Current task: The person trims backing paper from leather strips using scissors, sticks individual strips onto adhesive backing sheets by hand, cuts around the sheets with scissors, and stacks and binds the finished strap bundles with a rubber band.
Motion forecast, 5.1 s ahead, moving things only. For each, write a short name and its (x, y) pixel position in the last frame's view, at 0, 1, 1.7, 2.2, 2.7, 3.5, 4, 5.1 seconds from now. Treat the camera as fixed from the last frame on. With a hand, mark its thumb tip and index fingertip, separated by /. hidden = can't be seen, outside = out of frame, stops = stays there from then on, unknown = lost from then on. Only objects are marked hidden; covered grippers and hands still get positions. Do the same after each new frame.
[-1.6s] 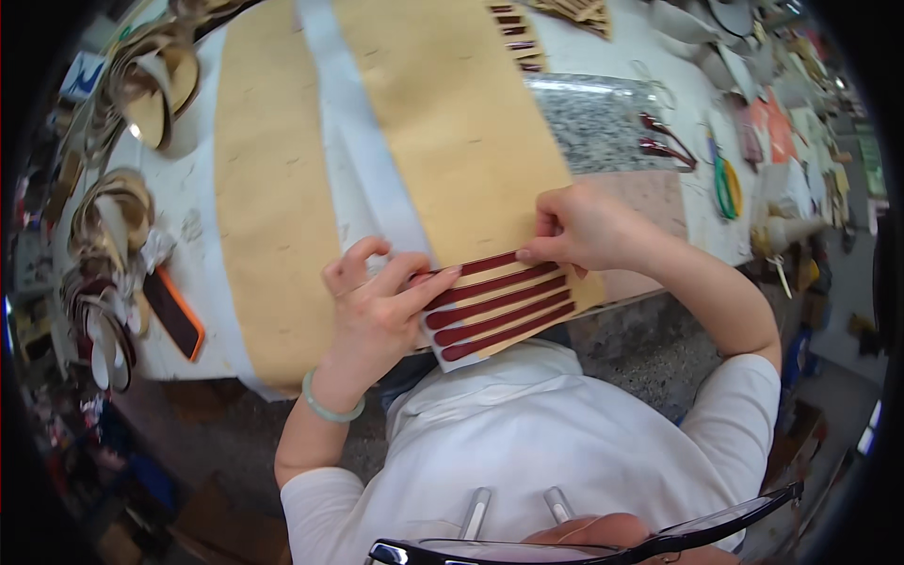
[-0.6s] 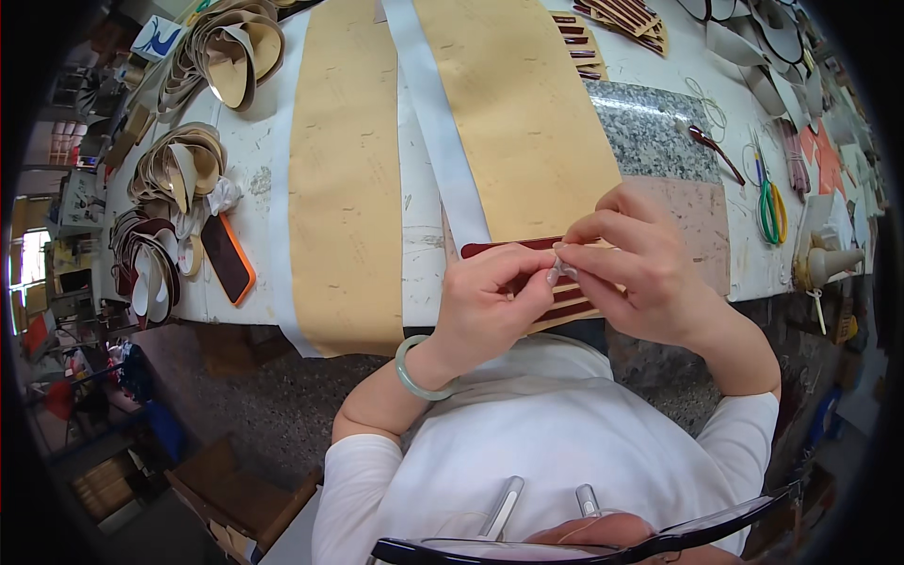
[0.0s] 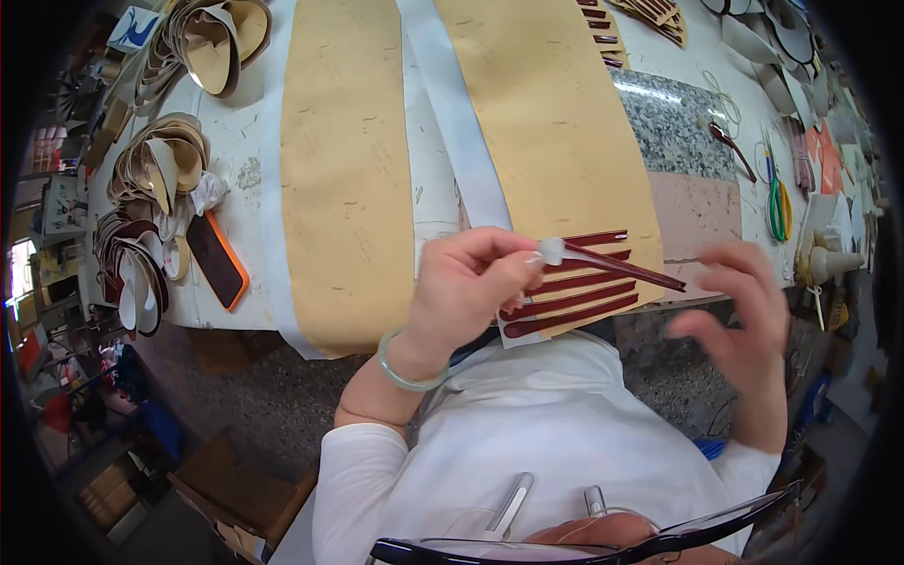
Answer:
dark red leather strip: (616, 264) (543, 227) (559, 225) stops
dark red leather strip: (734, 150) (734, 150) (736, 146) (719, 153) (656, 271) (621, 268) (539, 210) (547, 205)
left hand: (530, 255)/(535, 254) (487, 227)/(486, 210) (515, 238)/(533, 215) (627, 274)/(631, 250) (597, 279)/(606, 274) (521, 268)/(535, 267) (470, 203)/(475, 183) (479, 215)/(474, 191)
right hand: (676, 309)/(705, 274) (551, 229)/(563, 235) (727, 143)/(735, 132) (715, 153)/(714, 143) (643, 284)/(646, 272) (734, 332)/(756, 321) (543, 206)/(560, 215) (659, 194)/(673, 175)

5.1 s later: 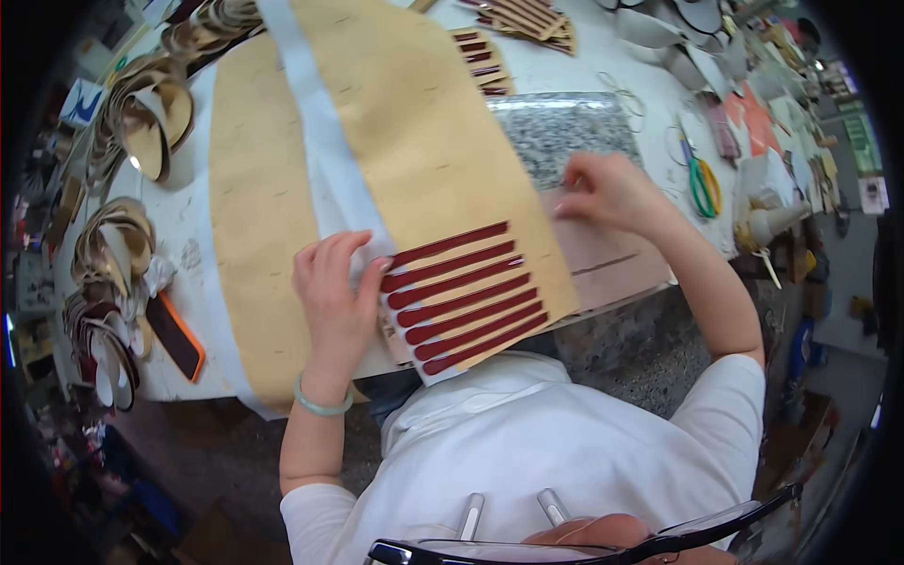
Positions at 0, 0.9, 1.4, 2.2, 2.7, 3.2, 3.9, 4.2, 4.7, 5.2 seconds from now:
green and yellow scissors: (699, 177) (693, 324) (606, 390) (557, 389) (529, 395) (495, 382) (435, 397) (399, 411) (350, 424) (336, 429)
long tan backing sheet: (417, 148) (432, 177) (453, 205) (391, 221) (377, 241) (377, 239) (367, 243) (362, 244) (335, 231) (327, 233)
dark red leather strip: (456, 282) (453, 281) (480, 324) (432, 339) (414, 360) (401, 376) (399, 392) (398, 400) (380, 405) (384, 416)
dark red leather strip: (451, 264) (447, 266) (470, 303) (425, 319) (409, 344) (400, 356) (401, 370) (401, 376) (379, 383) (385, 392)
dark red leather strip: (445, 244) (438, 246) (457, 278) (416, 302) (402, 325) (397, 335) (399, 349) (400, 355) (378, 363) (384, 370)
left hand: (385, 265)/(375, 245) (505, 334)/(524, 335) (532, 367)/(544, 359) (488, 396)/(507, 398) (432, 409)/(439, 380) (430, 419)/(429, 385) unknown
right hand: (564, 207)/(577, 184) (685, 322)/(670, 288) (619, 384)/(567, 379) (569, 357)/(553, 402) (549, 355)/(525, 385) (515, 363)/(537, 360) (460, 372)/(510, 374) (426, 388)/(488, 385) (378, 393)/(444, 388) (361, 393)/(427, 408)

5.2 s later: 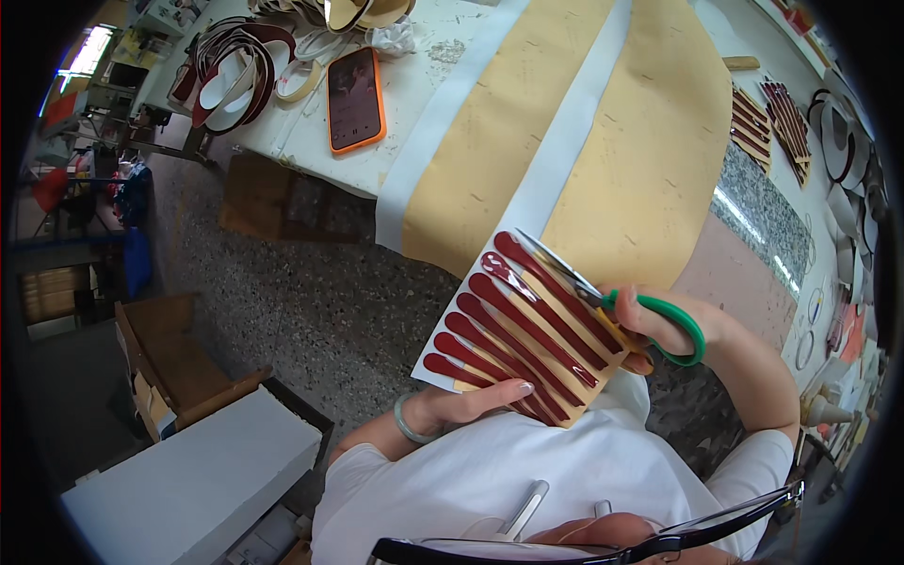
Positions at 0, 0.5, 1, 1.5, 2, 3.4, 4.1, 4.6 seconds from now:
green and yellow scissors: (610, 301) (599, 289) (650, 277) (718, 432) (662, 436) (686, 411) (696, 403) (705, 407)
dark red leather strip: (534, 332) (537, 333) (574, 337) (738, 282) (715, 304) (718, 328) (722, 333) (727, 334)
dark red leather strip: (545, 312) (551, 317) (594, 321) (755, 275) (725, 304) (725, 331) (729, 330) (736, 328)
dark red leather strip: (559, 292) (564, 299) (611, 303) (771, 264) (733, 302) (731, 329) (730, 329) (735, 323)
tan card with four red strips: hidden hidden (516, 355) (694, 276) (681, 294) (680, 330) (678, 345) (693, 355)
tan card with three red strips: hidden hidden (594, 318) (750, 271) (720, 302) (721, 328) (723, 329) (729, 327)
left hand: (528, 387)/(543, 345) (521, 390)/(540, 341) (535, 389)/(558, 318) (703, 319)/(734, 265) (692, 315)/(693, 299) (686, 360)/(696, 330) (681, 379)/(689, 352) (694, 384)/(713, 325)
right hand: (629, 287)/(604, 349) (604, 282)/(600, 321) (665, 278)/(626, 301) (746, 467)/(696, 410) (674, 443)/(648, 425) (714, 418)/(660, 415) (730, 413)/(669, 397) (726, 419)/(684, 386)

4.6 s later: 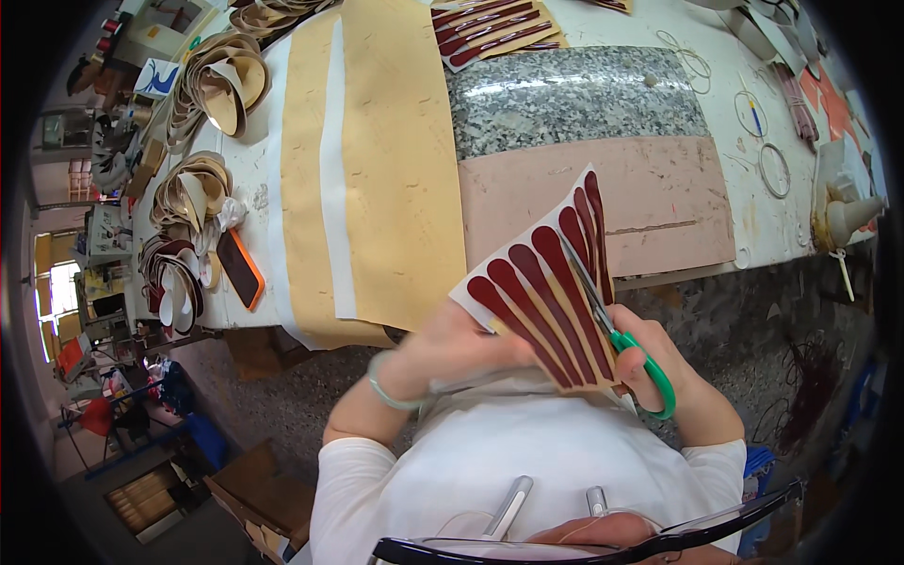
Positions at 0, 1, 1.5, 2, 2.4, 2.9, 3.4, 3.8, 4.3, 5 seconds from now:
green and yellow scissors: (621, 343) (610, 330) (633, 236) (690, 111) (690, 111) (690, 111) (690, 111) (690, 111) (690, 114) (648, 122)
long tan backing sheet: (395, 162) (395, 162) (395, 162) (395, 162) (398, 155) (364, 165) (342, 134) stops
dark red leather strip: (581, 258) (555, 260) (521, 218) hidden hidden hidden hidden hidden hidden hidden
dark red leather strip: (592, 243) (564, 248) (542, 221) hidden hidden hidden hidden hidden hidden hidden
dark red leather strip: (600, 233) (570, 237) (565, 222) hidden hidden hidden hidden hidden hidden hidden
tan card with four red strips: (537, 311) (536, 325) (505, 269) (549, 254) (533, 203) (486, 40) hidden hidden hidden hidden
tan card with three red strips: (592, 243) (566, 247) (549, 225) (572, 237) (532, 207) hidden hidden hidden hidden hidden
stack of red-striped cards: (494, 30) (494, 30) (494, 30) (494, 30) (494, 30) (493, 40) (517, 147) (460, 114) (491, 162) (492, 185)
left hand: (537, 347)/(545, 266) (522, 254)/(528, 265) (474, 192)/(483, 204) (535, 195)/(528, 177) (363, 103)/(317, 92) (335, 143)/(301, 122) (525, 181)/(518, 62) (446, 133)/(474, 123) (511, 289)/(520, 288) (486, 232)/(469, 134)
right hand: (620, 360)/(592, 331) (601, 351)/(588, 324) (624, 246)/(610, 234) (610, 206)/(626, 148) (561, 216)/(556, 189) (497, 55)/(479, 13) (555, 180)/(547, 136) (761, 93)/(765, 95) (715, 119)/(714, 141) (690, 148)/(691, 159)

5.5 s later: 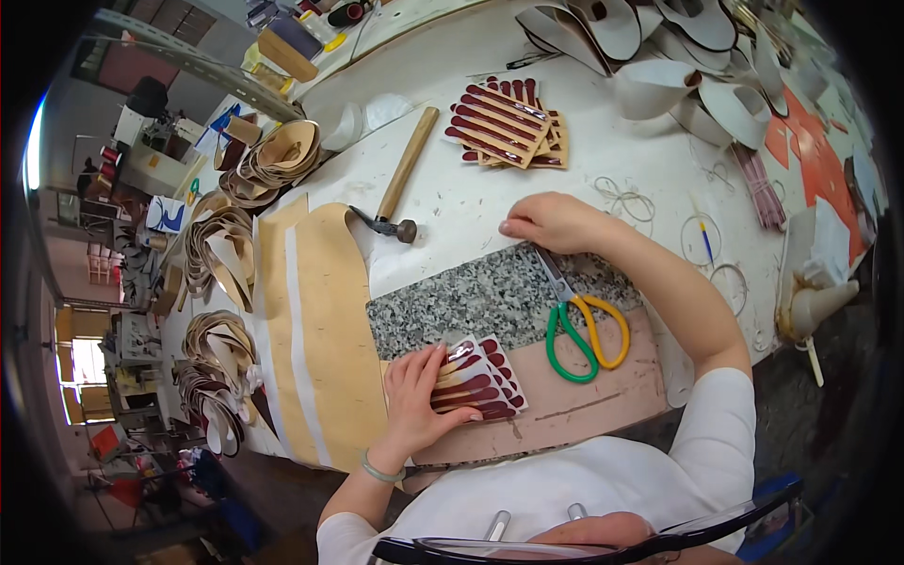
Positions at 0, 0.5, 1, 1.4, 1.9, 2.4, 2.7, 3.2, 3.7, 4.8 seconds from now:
stack of red-striped cards: (472, 381) (467, 386) (458, 393) stops
stack of red-striped cards: (506, 124) (499, 127) (479, 168) (493, 169) (500, 168) (497, 171) (509, 159) (505, 164) (489, 142) (370, 220)
left hand: (479, 416)/(440, 350) (487, 421)/(449, 353) (446, 296)/(427, 240) (484, 198)/(466, 144) (482, 199)/(447, 149) (483, 192)/(463, 135) (467, 134)/(452, 111) (477, 154)/(479, 132) (456, 131)/(472, 109) (352, 228)/(364, 203)
right hand: (506, 228)/(519, 225) (515, 127)/(528, 104) (522, 64)/(526, 62) (528, 62)/(526, 64) (516, 89)/(535, 80) (563, 120)/(566, 117) (572, 116)/(556, 100) (529, 151)/(536, 134) (518, 122)/(504, 97) (501, 120)/(523, 104)

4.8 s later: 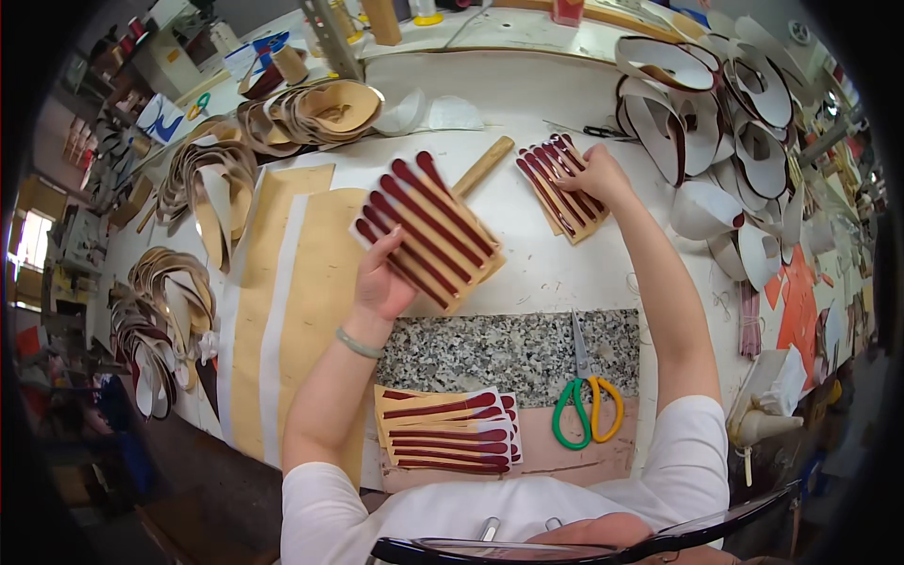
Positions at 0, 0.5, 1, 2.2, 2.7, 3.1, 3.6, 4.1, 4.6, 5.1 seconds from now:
green and yellow scissors: (585, 387) (585, 387) (587, 378) (675, 319) stops
stack of red-striped cards: (428, 236) (440, 253) (492, 329) (569, 424) (579, 395) stops
thin rubber band: hidden hidden hidden hidden (658, 386) (666, 400) (668, 386) (631, 383) (647, 377) (639, 369)
left hand: (395, 231)/(412, 208) (364, 229)/(439, 200) (478, 309)/(500, 278) (569, 414)/(580, 389) (573, 387)/(588, 362) (571, 366)/(602, 322) (589, 394)/(611, 326) stops
right hand: (564, 177)/(588, 170) (584, 207)/(572, 178) (583, 410)/(607, 375) (651, 379)/(651, 376) (647, 398)/(654, 380) (686, 397)/(676, 380) (665, 395)/(666, 394) (618, 386)/(626, 382) (640, 377)/(639, 374) (633, 371)/(634, 368)

